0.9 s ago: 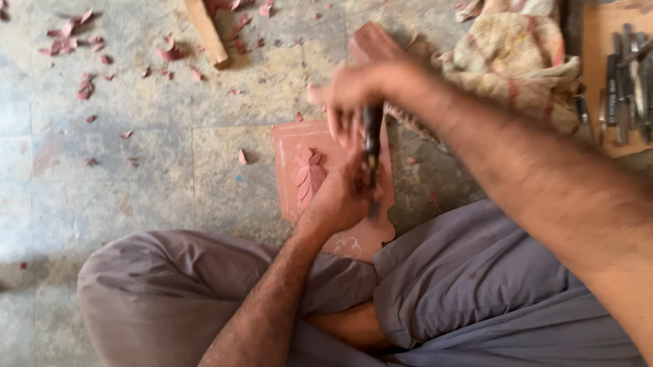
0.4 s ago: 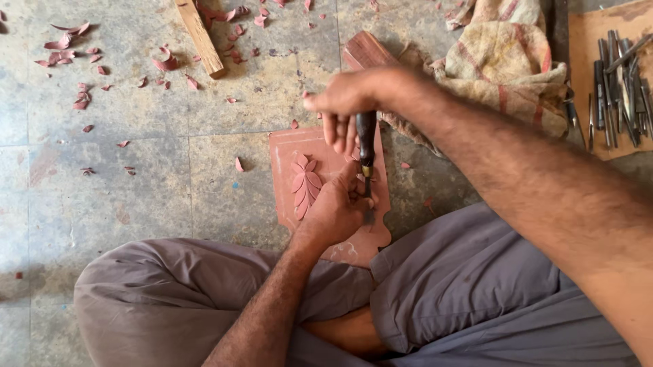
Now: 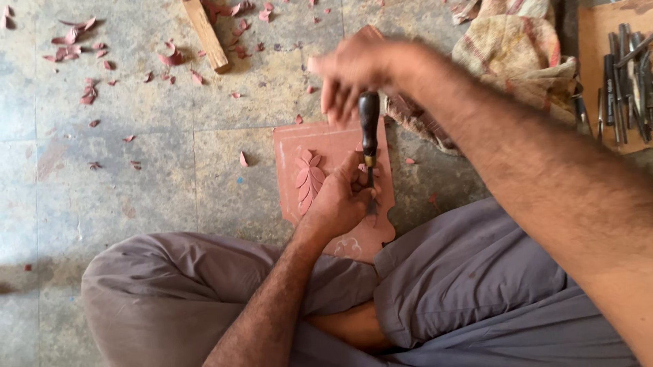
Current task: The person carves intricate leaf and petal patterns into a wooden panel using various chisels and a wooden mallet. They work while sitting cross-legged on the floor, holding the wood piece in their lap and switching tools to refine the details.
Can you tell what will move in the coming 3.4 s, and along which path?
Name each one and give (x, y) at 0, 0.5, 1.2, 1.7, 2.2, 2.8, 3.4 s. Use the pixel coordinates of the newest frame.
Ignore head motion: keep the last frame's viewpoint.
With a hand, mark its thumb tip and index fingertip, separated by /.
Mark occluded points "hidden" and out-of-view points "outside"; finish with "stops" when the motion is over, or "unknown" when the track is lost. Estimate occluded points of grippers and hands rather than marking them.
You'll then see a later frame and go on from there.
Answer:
black-handled flat chisel: (369, 160) (374, 162) (415, 163) (446, 151) (436, 144) (423, 147) (424, 146)
left hand: (372, 195)/(378, 173) (375, 198)/(380, 170) (351, 180)/(361, 155) (372, 244)/(373, 205) (387, 253)/(377, 232) (306, 210)/(298, 205) (315, 221)/(283, 208)
right hand: (309, 70)/(331, 115) (316, 84)/(337, 124) (423, 155)/(434, 166) (445, 173)/(439, 167) (433, 162)/(429, 164) (422, 163)/(422, 162) (422, 164)/(422, 162)

